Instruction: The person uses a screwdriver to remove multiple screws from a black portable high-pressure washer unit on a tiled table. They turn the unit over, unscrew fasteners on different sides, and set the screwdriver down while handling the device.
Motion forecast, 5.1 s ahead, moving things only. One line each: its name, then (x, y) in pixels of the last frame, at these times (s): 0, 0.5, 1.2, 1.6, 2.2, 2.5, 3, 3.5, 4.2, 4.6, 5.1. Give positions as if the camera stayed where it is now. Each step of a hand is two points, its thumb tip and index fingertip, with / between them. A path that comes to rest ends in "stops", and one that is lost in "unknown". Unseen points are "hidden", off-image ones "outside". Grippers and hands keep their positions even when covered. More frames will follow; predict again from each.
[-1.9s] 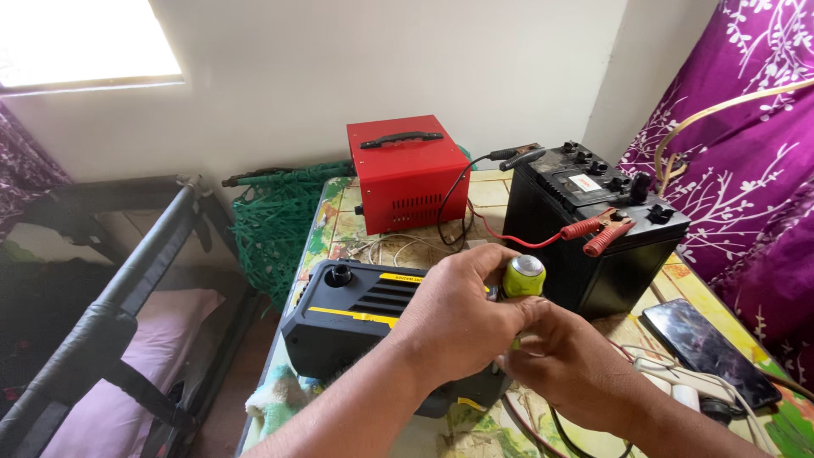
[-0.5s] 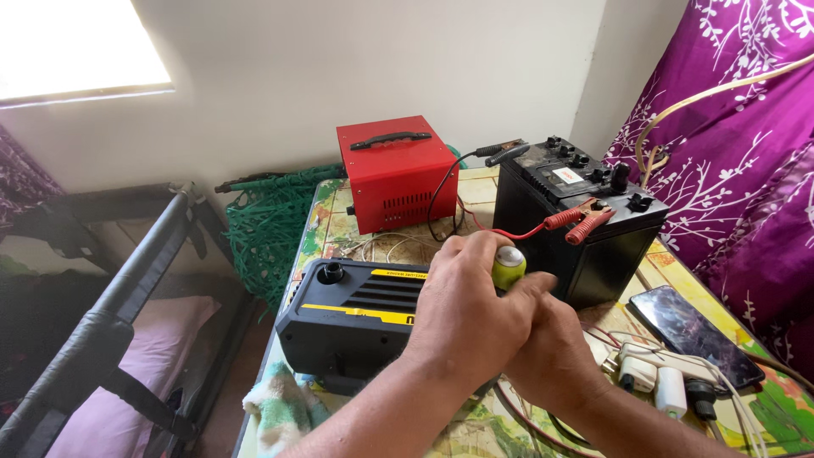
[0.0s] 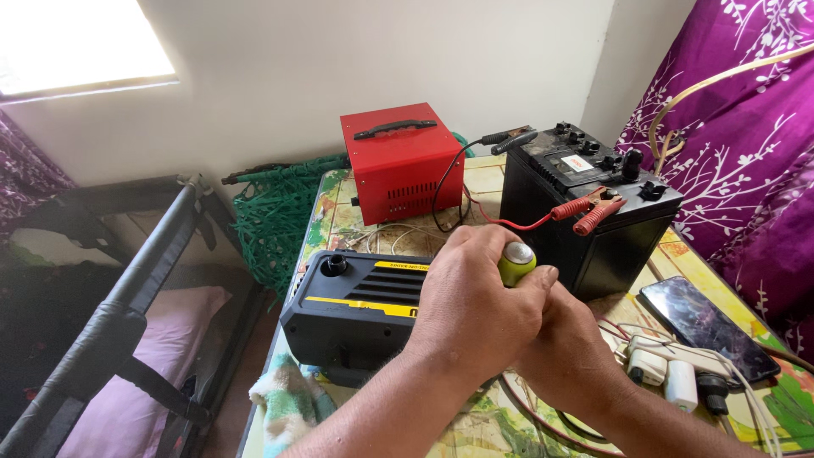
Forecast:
green and black screwdriver: (516, 268) (503, 271) (354, 232) (343, 300) (362, 311) (358, 321) (368, 304) (362, 305) (358, 333) (369, 343) (355, 224)
black and yellow pressure washer: (385, 312) (385, 312) (401, 324) (397, 316) (396, 310) (396, 309) (411, 312) (392, 311) (407, 313) (415, 314) (408, 319)
left hand: (546, 274)/(514, 260) (532, 292)/(508, 279) (398, 222)/(380, 222) (361, 308)/(334, 298) (358, 334)/(344, 307) (358, 346)/(342, 318) (366, 330)/(346, 305) (385, 312)/(348, 308) (394, 270)/(374, 276) (411, 282)/(393, 284) (380, 226)/(367, 236)
right hand: (497, 329)/(507, 302) (480, 332)/(483, 296) (480, 343)/(500, 303) (473, 293)/(504, 278) (506, 322)/(496, 336) (505, 321)/(499, 336) (496, 289)/(493, 291) (475, 266)/(466, 274) (477, 315)/(483, 319) (472, 338)/(476, 327) (456, 373)/(477, 356)

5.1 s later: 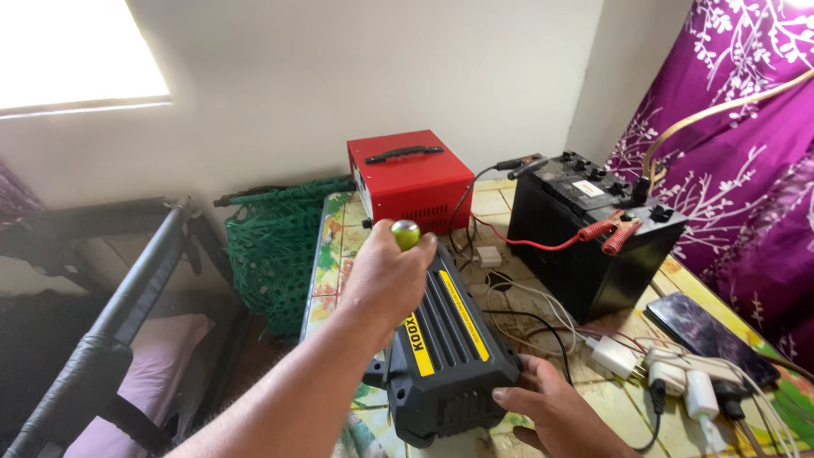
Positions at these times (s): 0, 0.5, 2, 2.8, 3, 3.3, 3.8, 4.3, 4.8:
green and black screwdriver: (404, 239) (460, 215) (530, 239) (528, 242) (530, 244) (534, 249) (535, 245) (532, 243) (522, 245)
black and yellow pressure washer: (439, 336) (437, 334) (435, 296) stops
left hand: (431, 240)/(414, 251) (491, 216)/(469, 216) (567, 236)/(528, 227) (571, 241)/(542, 236) (574, 244)/(538, 223) (575, 249)/(548, 229) (573, 240)/(544, 224) (583, 237)/(526, 222) (561, 247)/(516, 239)
right hand: (498, 387)/(509, 370) (503, 360)/(503, 346) (518, 300)/(501, 272) (510, 306)/(494, 292) (520, 315)/(504, 290) (523, 307)/(503, 284) (508, 309)/(503, 280) (512, 316)/(502, 298) (505, 309)/(503, 280)

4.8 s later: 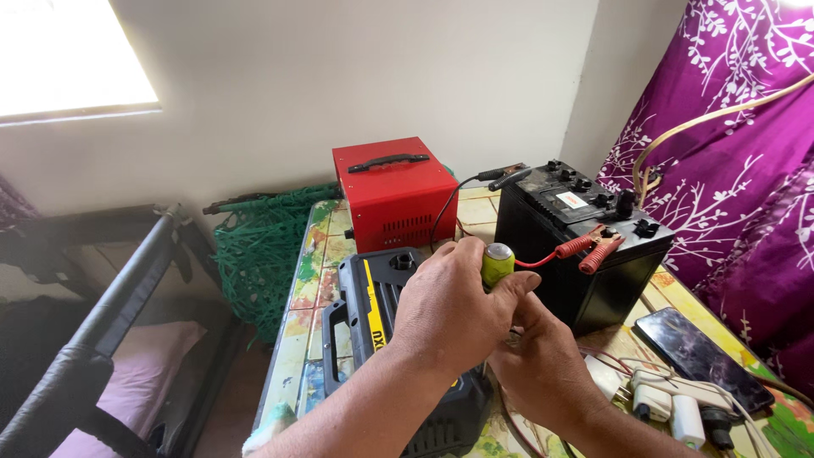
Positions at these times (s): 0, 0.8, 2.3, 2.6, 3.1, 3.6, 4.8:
green and black screwdriver: (497, 271) (512, 277) (510, 280) (506, 280) (516, 275) (521, 282) (501, 271)
left hand: (532, 278)/(489, 266) (544, 292)/(517, 271) (542, 294)/(509, 275) (536, 292)/(495, 278) (543, 289)/(521, 265) (550, 294)/(521, 260) (544, 274)/(504, 245)
right hand: (482, 337)/(481, 305) (488, 351)/(485, 327) (492, 351)/(486, 321) (488, 350)/(477, 332) (494, 342)/(490, 310) (497, 344)/(496, 328) (485, 338)/(471, 319)

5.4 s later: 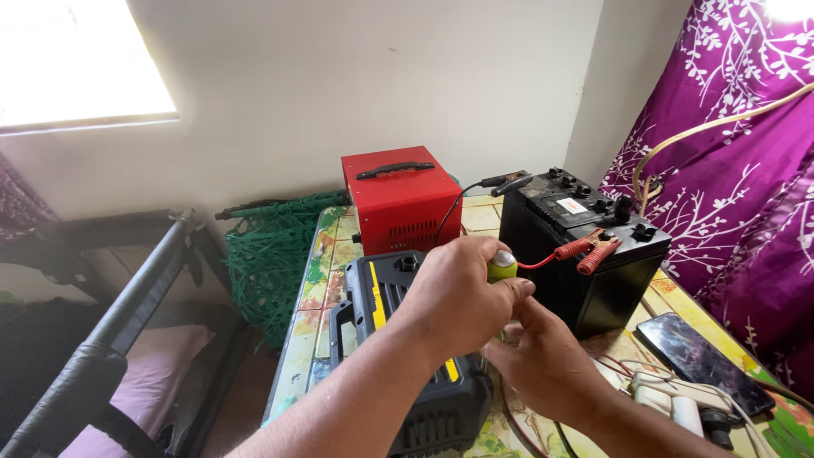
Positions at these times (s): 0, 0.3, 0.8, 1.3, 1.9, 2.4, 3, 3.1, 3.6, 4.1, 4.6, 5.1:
left hand: (526, 288)/(501, 283) (537, 280)/(482, 254) (523, 276)/(485, 254) (520, 277)/(481, 262) (529, 284)/(483, 258) (528, 280)/(482, 263) (528, 291)/(483, 255) (520, 290)/(481, 250) (520, 282)/(483, 256) (522, 283)/(482, 260) (527, 287)/(486, 267) (524, 282)/(487, 258)
right hand: (472, 338)/(474, 307) (483, 332)/(482, 311) (475, 331)/(479, 297) (478, 329)/(488, 309) (478, 333)/(478, 304) (475, 327)/(475, 313) (482, 340)/(475, 324) (474, 333)/(479, 314) (474, 330)/(472, 322) (482, 337)/(477, 333) (471, 343)/(462, 318) (475, 336)/(474, 319)

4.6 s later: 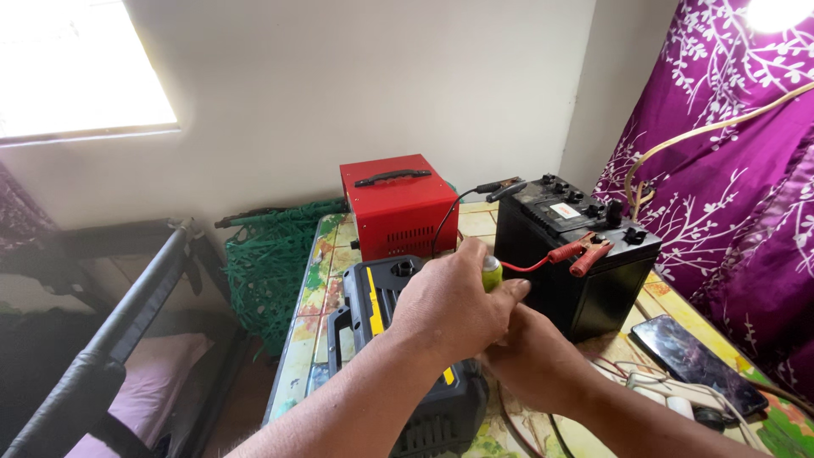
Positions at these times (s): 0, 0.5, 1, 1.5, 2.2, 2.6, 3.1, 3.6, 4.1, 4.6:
green and black screwdriver: (491, 276) (490, 275) (494, 267) (493, 275) (411, 249) (388, 358) (376, 348) (394, 335) (404, 325) (399, 253)
black and yellow pressure washer: (384, 318) (384, 318) (384, 318) (384, 318) (408, 357) (395, 348) (380, 359) (400, 372) (416, 365) (429, 360)
left hand: (523, 289)/(484, 270) (521, 284)/(485, 262) (515, 277)/(488, 250) (523, 290)/(488, 266) (423, 263)/(403, 253) (391, 378)/(368, 362) (374, 367)/(368, 349) (386, 354)/(387, 340) (402, 343)/(399, 316) (440, 260)/(410, 249)
right hand: (470, 345)/(461, 321) (474, 338)/(474, 322) (480, 332)/(477, 317) (473, 335)/(480, 329) (452, 417)/(466, 372) (430, 417)/(454, 373) (417, 430)/(440, 393) outside/(434, 426) (450, 400)/(459, 395) (465, 381)/(469, 370)

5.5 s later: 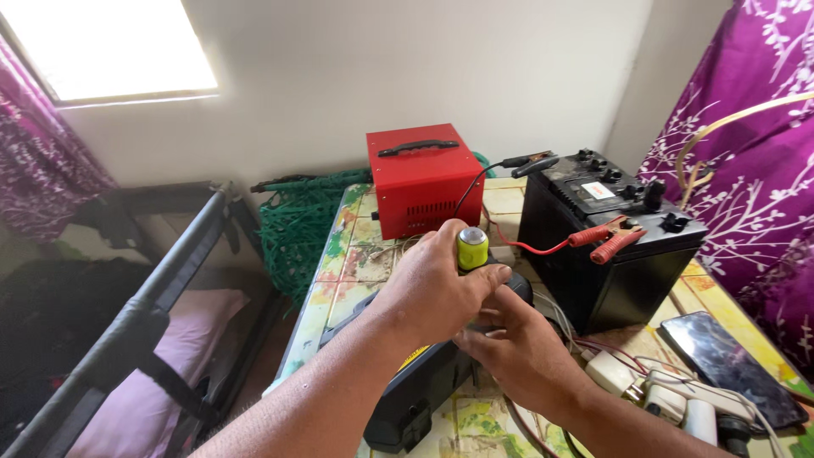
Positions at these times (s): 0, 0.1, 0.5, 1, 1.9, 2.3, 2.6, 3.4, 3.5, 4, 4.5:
green and black screwdriver: (472, 256) (472, 255) (468, 245) (459, 239) (465, 240) (462, 241) (463, 242) (462, 246) (465, 244) (464, 255) (466, 260)
left hand: (505, 270)/(474, 246) (505, 270)/(477, 248) (492, 251)/(475, 236) (488, 244)/(462, 231) (486, 244)/(472, 230) (487, 246)/(468, 229) (484, 246)/(466, 236) (490, 247)/(462, 228) (487, 247)/(462, 233) (494, 271)/(478, 254) (495, 276)/(476, 262)
right hand: (460, 337)/(455, 297) (458, 328)/(451, 291) (456, 309)/(447, 296) (454, 313)/(443, 288) (449, 312)/(443, 286) (445, 309)/(449, 278) (451, 318)/(442, 287) (458, 307)/(447, 298) (458, 303)/(449, 291) (634, 244)/(674, 252) (701, 218)/(633, 250)

